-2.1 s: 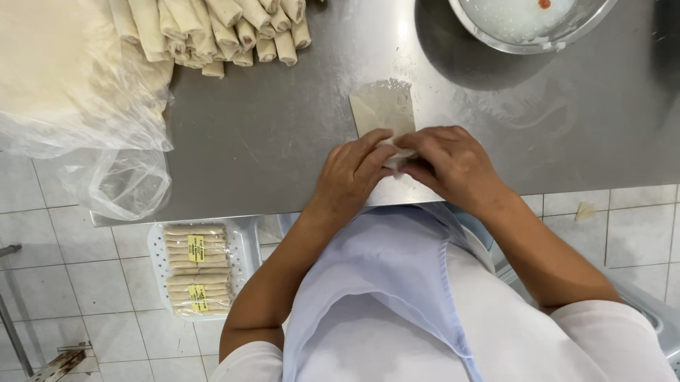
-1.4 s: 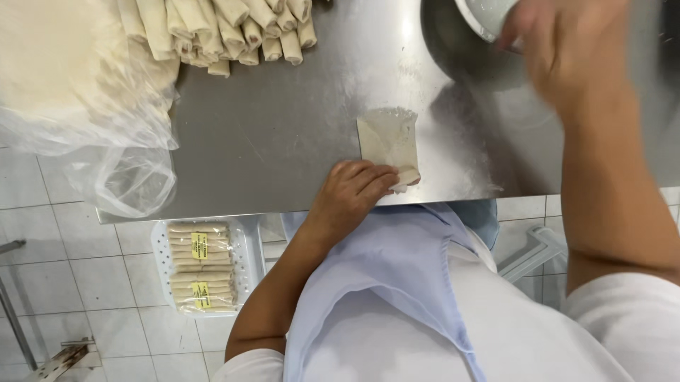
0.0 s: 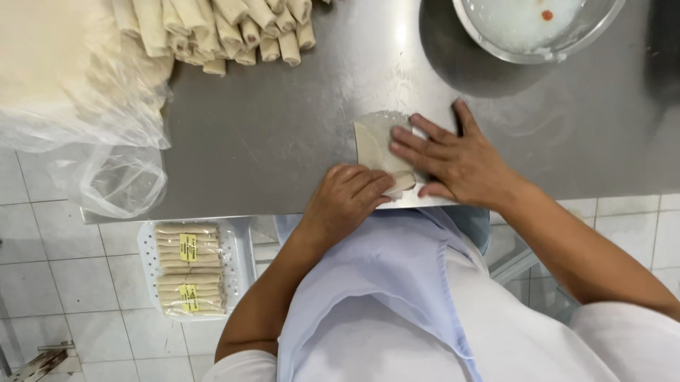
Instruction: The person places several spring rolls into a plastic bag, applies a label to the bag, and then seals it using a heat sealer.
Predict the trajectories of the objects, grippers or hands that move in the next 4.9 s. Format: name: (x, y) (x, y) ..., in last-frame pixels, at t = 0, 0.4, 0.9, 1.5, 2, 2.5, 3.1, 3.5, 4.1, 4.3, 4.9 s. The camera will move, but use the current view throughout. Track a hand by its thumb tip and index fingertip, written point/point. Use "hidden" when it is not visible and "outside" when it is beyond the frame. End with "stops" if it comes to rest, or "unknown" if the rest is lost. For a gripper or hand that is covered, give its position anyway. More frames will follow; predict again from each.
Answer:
spring roll: (385, 157) (385, 165) (387, 161) (387, 145) (381, 116) (379, 118) (376, 123) (335, 109) (187, 92) stops
left hand: (392, 195)/(391, 183) (390, 195)/(389, 183) (386, 177)/(373, 159) (373, 156)/(373, 137) (372, 130)/(372, 110) (366, 124)/(373, 99) (365, 134)/(364, 116) (323, 125)/(323, 111) (212, 115)/(188, 97) (160, 82)/(132, 55) outside
right hand: (424, 195)/(393, 144) (386, 155)/(364, 114) (394, 179)/(399, 154) (400, 153)/(403, 136) (390, 130)/(390, 100) (385, 128)/(381, 82) (381, 134)/(372, 87) (368, 141)/(361, 76) (361, 143)/(339, 118) (368, 135)/(352, 119) (373, 125)/(359, 118)

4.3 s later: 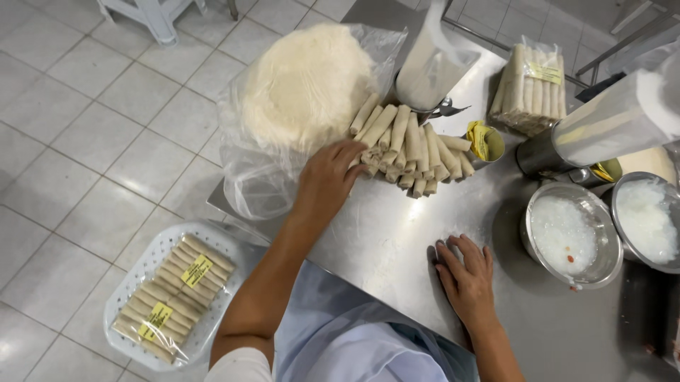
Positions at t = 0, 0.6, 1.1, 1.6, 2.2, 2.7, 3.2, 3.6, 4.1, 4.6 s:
clear plastic bag: hidden (457, 74) (451, 263) (451, 276) (445, 263) stops
spring roll: hidden hidden hidden hidden (375, 260) (373, 261) (374, 261) (368, 200) stops
spring roll: hidden hidden hidden hidden (408, 129) (379, 246) (379, 233) (421, 206) (451, 229) (423, 228)
spring roll: hidden hidden hidden hidden hidden hidden hidden hidden (380, 121) (362, 251)
left hand: (366, 165)/(367, 146) (450, 32)/(456, 34) (458, 292)/(463, 283) (408, 159)/(402, 135) (367, 254)/(373, 253) (369, 266)/(357, 250) (366, 265)/(365, 253) (364, 198)/(366, 186) (370, 137)/(372, 123) (349, 251)/(356, 247)
right hand: (442, 265)/(439, 249) (449, 261)/(443, 251) (505, 303)/(504, 259) (441, 236)/(450, 222) (405, 157)/(414, 136) (393, 257)/(388, 241) (393, 240)/(386, 228) (430, 219)/(429, 204) (459, 242)/(458, 226) (432, 240)/(432, 224)

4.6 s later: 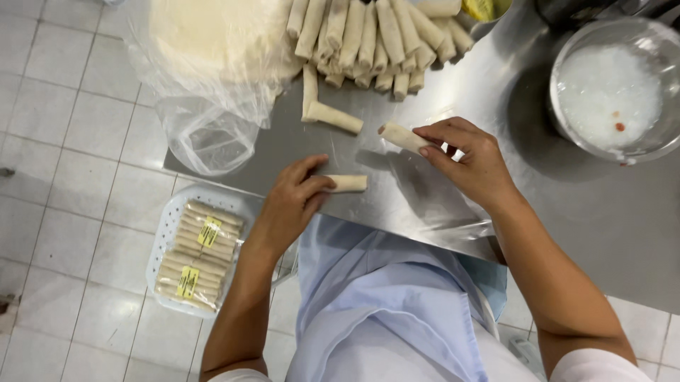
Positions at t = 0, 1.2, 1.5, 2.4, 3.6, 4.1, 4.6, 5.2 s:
clear plastic bag: (436, 180) (436, 180) (436, 180) (436, 180) (440, 172) (445, 168) (448, 171) (438, 182)
spring roll: (407, 139) (344, 180) (346, 181) (342, 180) (609, 225) (502, 265) (524, 258) (474, 211)
spring roll: (340, 184) (341, 193) (345, 195) (343, 193) (612, 238) (499, 279) (516, 274) (478, 231)
spring roll: hidden hidden (399, 52) (338, 166) (603, 213) (502, 253) (491, 228) (480, 204)
left hand: (325, 187)/(331, 181) (331, 196)/(332, 175) (330, 196)/(331, 176) (343, 206)/(324, 149) (441, 245)/(447, 247) (445, 230)/(444, 232) (505, 239)/(495, 244) (520, 249)/(497, 246)
right hand: (421, 151)/(418, 131) (348, 210)/(348, 177) (390, 62)/(401, 37) (355, 167)/(344, 154) (597, 259)/(610, 211) (494, 290)/(471, 241) (483, 261)/(488, 244) (479, 215)/(491, 195)

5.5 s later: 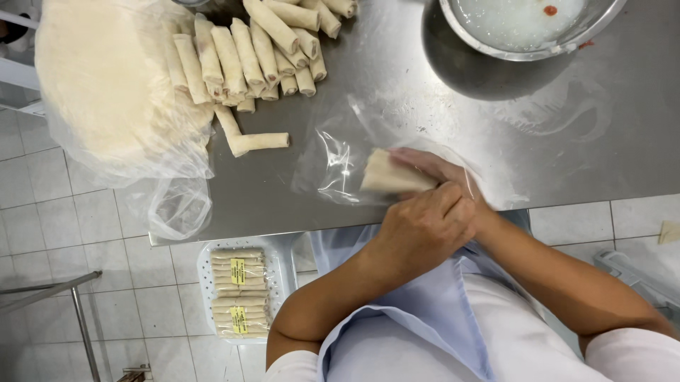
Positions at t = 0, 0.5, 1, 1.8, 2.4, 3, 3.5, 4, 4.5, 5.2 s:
clear plastic bag: (377, 164) (406, 184) (416, 185) (404, 155) (414, 145) (420, 141) stops
spring roll: (397, 172) (373, 167) (376, 175) (377, 127) (380, 142) stops
spring roll: (395, 183) (369, 181) (373, 187) (367, 138) (375, 156) stops
spring roll: (402, 160) (378, 157) (377, 164) (382, 118) (378, 132) stops
spring roll: hidden hidden hidden hidden hidden (210, 53) (306, 206) (306, 203) (307, 204) (312, 203)
spring roll: hidden hidden hidden hidden hidden (257, 24) (268, 18) (281, 143) (301, 193) (308, 189)
left hand: (477, 208)/(459, 215) (484, 244)/(485, 233) (378, 108)/(374, 117) (447, 206)/(441, 209) (324, 152)/(313, 115) (213, 79)/(201, 66) (295, 217)/(291, 207) (301, 212)/(291, 201) (305, 209)/(290, 188) (306, 206)/(291, 189)
right hand: (396, 180)/(399, 137) (374, 198)/(362, 145) (376, 201)/(362, 143) (397, 153)/(384, 96) (487, 179)/(468, 144) (292, 72)/(265, 42) (297, 49)/(276, 15) (311, 148)/(289, 131) (317, 209)/(303, 190) (259, 61)/(236, 48)

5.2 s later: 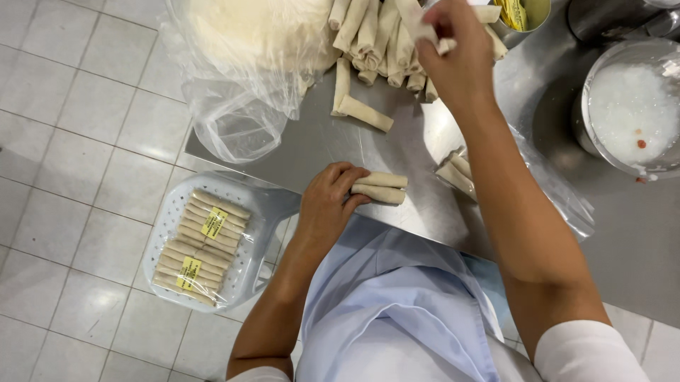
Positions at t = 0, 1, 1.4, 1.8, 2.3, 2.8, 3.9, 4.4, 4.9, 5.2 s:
clear plastic bag: (521, 191) (521, 191) (521, 191) (531, 203) (496, 231) (517, 233) (517, 200) (503, 200) (490, 201) (536, 194)
spring roll: (463, 168) (463, 168) (463, 168) (477, 176) (438, 224) (466, 225) (468, 196) (448, 191) (438, 179) (463, 185)
spring roll: (457, 179) (457, 179) (457, 179) (467, 185) (433, 235) (456, 233) (461, 207) (439, 201) (425, 185) (449, 188)
spring roll: (483, 164) (483, 164) (483, 164) (490, 168) (449, 212) (468, 208) (477, 185) (457, 181) (450, 171) (476, 181)
spring roll: (377, 194) (377, 193) (416, 226) (615, 266) (498, 241) (502, 234) (476, 173) (454, 167) (459, 168) (490, 175)
spring roll: (380, 180) (377, 180) (416, 217) (620, 260) (487, 232) (495, 224) (468, 163) (449, 158) (458, 161) (490, 167)
spring roll: (416, 21) (377, 167) (420, 207) (628, 252) (496, 221) (505, 213) (477, 154) (457, 148) (469, 154) (503, 162)
left hand: (368, 194)/(365, 172) (374, 206)/(375, 151) (413, 238)/(418, 195) (444, 191)/(486, 146) (414, 234)/(435, 204) (436, 228)/(458, 204) (424, 194)/(437, 160) (436, 161)/(432, 114) (472, 229)/(485, 187) (495, 215)/(501, 212)
right hand: (422, 50)/(420, 28) (383, 195)/(382, 164) (421, 230)/(421, 190) (610, 278)/(625, 252) (495, 251)/(506, 220) (501, 241)/(515, 212) (514, 199)/(507, 171) (512, 209)/(498, 174) (534, 253)/(521, 198) (585, 200)/(596, 190)

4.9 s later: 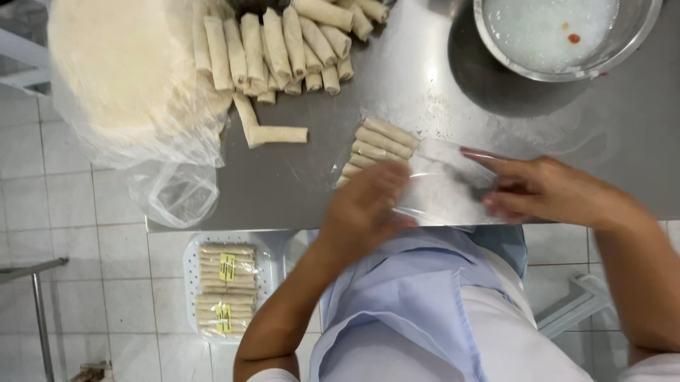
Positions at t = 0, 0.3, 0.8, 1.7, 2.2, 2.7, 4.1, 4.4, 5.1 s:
clear plastic bag: (420, 175) (435, 165) (426, 175) (415, 167) (398, 173) (389, 168) (356, 170) stops
spring roll: (279, 135) (279, 135) (279, 135) (279, 135) (279, 135) (279, 135) (298, 195) stops
spring roll: (359, 174) (369, 178) (397, 188) (371, 179) (357, 169) (346, 162) (355, 169) hidden hidden
spring roll: (351, 185) (359, 186) (380, 191) (369, 192) (352, 182) (340, 174) (355, 180) hidden hidden
spring roll: (368, 162) (380, 169) (414, 186) (374, 165) (364, 159) (354, 152) (357, 155) hidden hidden
spring roll: (379, 154) (388, 159) (430, 184) (379, 151) (374, 148) (366, 142) (364, 148) stops
spring roll: (384, 143) (396, 147) (445, 182) (381, 138) (381, 136) (374, 130) (366, 134) stops
spring roll: (390, 133) (406, 137) (460, 179) (384, 124) (389, 123) (382, 118) (369, 118) stops
spring roll: hidden hidden hidden hidden hidden hidden (288, 34) (283, 186) (284, 185)
left hand: (409, 211)/(397, 169) (405, 199)/(409, 194) (366, 168)/(375, 164) (344, 197)/(332, 176) (319, 169)/(320, 160) (311, 162)/(315, 151) (281, 210)/(276, 207) (288, 208)/(269, 200) (294, 204)/(275, 175)
right hand: (493, 206)/(463, 153) (492, 147)/(500, 132) (470, 175)/(500, 173) (484, 210)/(453, 193) (406, 215)/(388, 206) (401, 188)/(390, 194) (317, 50)/(312, 41) (294, 179)/(279, 169) (292, 206)/(285, 180)

